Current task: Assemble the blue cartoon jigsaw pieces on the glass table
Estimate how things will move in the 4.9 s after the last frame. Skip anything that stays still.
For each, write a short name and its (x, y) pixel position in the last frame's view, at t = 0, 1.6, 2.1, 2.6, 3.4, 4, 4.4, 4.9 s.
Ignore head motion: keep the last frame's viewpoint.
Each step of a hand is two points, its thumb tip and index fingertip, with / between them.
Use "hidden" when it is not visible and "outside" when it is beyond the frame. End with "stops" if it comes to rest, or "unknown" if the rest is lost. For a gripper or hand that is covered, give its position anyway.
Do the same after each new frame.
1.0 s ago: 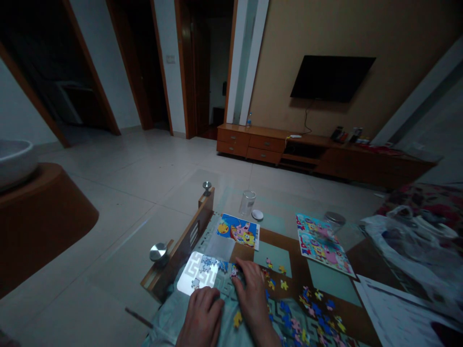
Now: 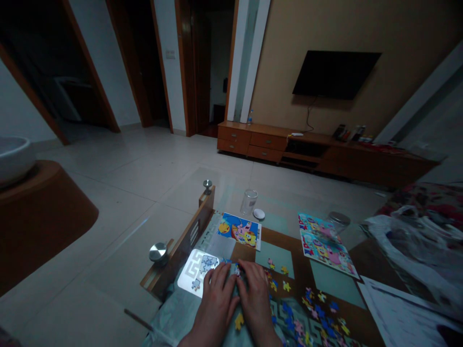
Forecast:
yellow jigsaw piece: hidden hidden hidden (343, 326) (289, 289) (263, 280) (256, 275) (253, 270)
left hand: (230, 294)/(238, 276) (231, 331)/(233, 320) (225, 332)/(230, 320) (231, 331)/(234, 321) (231, 325)/(236, 321) (230, 322)/(236, 321) stops

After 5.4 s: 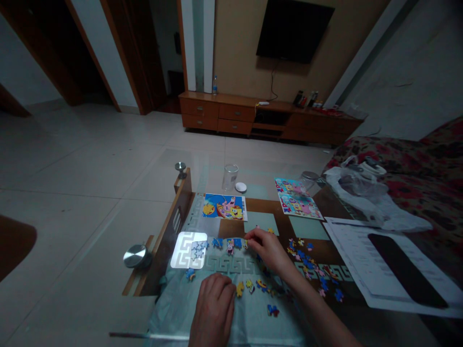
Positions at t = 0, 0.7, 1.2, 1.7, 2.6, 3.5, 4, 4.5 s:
yellow jigsaw piece: (246, 243) (245, 247) (247, 257) (249, 265) (250, 269) stops
left hand: (232, 295)/(239, 293) (231, 295)/(238, 293) (232, 296)/(238, 293) (231, 295)/(239, 293) (231, 297)/(237, 294) (232, 295)/(239, 295) (230, 295)/(238, 293) (211, 274)/(216, 255)
right hand: (250, 241)/(245, 243) (248, 242)/(244, 245) (250, 252)/(245, 257) (251, 258)/(246, 264) (261, 265)/(252, 267) (264, 282)/(252, 272) unknown

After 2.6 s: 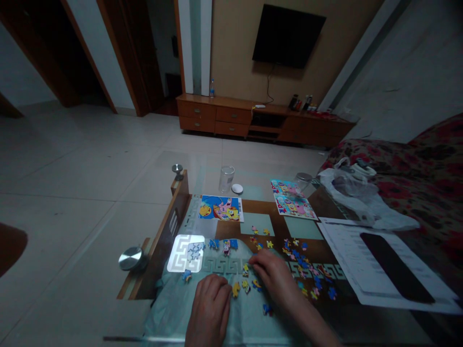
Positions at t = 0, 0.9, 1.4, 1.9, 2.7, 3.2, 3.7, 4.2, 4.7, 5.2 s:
left hand: (227, 297)/(233, 294) (228, 295)/(234, 295) (226, 295)/(234, 293) (207, 275)/(213, 256) (205, 273)/(210, 253) (203, 271)/(209, 256) (203, 271)/(209, 256) (203, 270)/(208, 257) (224, 314)/(231, 305) (225, 317)/(233, 310)
right hand: (256, 265)/(248, 267) (259, 282)/(247, 272) unknown

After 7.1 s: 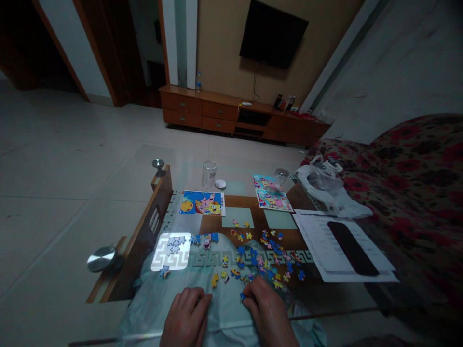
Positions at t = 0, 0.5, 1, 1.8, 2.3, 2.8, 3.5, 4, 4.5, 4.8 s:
blue jigsaw piece: hidden hidden (254, 253) (184, 239) (185, 239) (185, 241) (184, 242) (184, 243) (227, 250) (253, 255)
left hand: (205, 308)/(212, 299) (204, 307)/(211, 298) (204, 305)/(211, 300) (177, 259)/(184, 242) (175, 261)/(181, 244) (173, 261)/(180, 244) (176, 262)/(181, 245) (174, 261)/(180, 247) (176, 259)/(180, 248) (176, 257)/(179, 248)
right hand: (253, 301)/(244, 301) (258, 278)/(250, 281) (263, 266)/(255, 264) (187, 234)/(184, 238) (188, 233)/(183, 234) (187, 241)/(184, 239) (188, 241)/(186, 240) (187, 241)/(186, 239) (221, 260)/(216, 261) (260, 263)/(253, 262)

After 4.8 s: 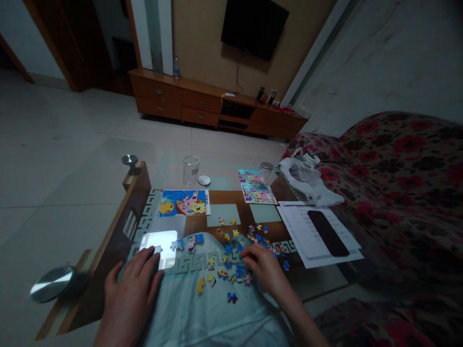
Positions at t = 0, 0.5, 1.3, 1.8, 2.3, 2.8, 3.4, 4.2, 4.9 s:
blue jigsaw piece: (240, 253) (228, 249) hidden hidden hidden hidden hidden hidden hidden
blue jigsaw piece: hidden (241, 247) (164, 245) (172, 243) (167, 243) (162, 246) (166, 245) stops
left hand: (154, 268)/(159, 256) (153, 268)/(160, 255) (152, 267)/(161, 250) (153, 267)/(162, 250) (153, 268)/(162, 250) (152, 269)/(162, 248) (157, 266)/(163, 247) (160, 266)/(165, 246) (162, 264)/(167, 246)
right hand: (247, 260)/(240, 260) (247, 253)/(240, 250) (167, 239)/(164, 242) (171, 246)/(166, 240) (167, 247)/(163, 243) (160, 246)/(159, 248) (177, 246)/(173, 241) (172, 244)/(171, 242) (171, 244)/(170, 243)

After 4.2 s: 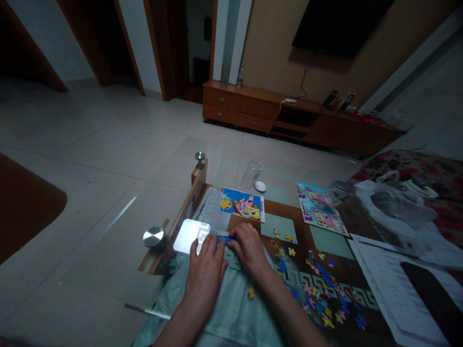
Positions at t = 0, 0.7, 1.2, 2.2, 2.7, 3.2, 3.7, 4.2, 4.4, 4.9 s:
left hand: (220, 257)/(225, 240) (222, 255)/(226, 241) (222, 257)/(226, 242) (220, 257)/(224, 239) (202, 261)/(206, 247) (227, 268)/(226, 242) (226, 267)/(226, 242) (230, 270)/(229, 250) (226, 282)/(232, 269) (215, 283)/(217, 259)
right hand: (230, 241)/(230, 238) (230, 240)/(229, 239) (249, 249)/(244, 238) (246, 246)/(243, 239) (246, 250)/(243, 242) (248, 250)/(241, 243) (236, 255)/(229, 242) (245, 245)/(236, 240) (269, 263)/(257, 257) (276, 278)/(261, 270)

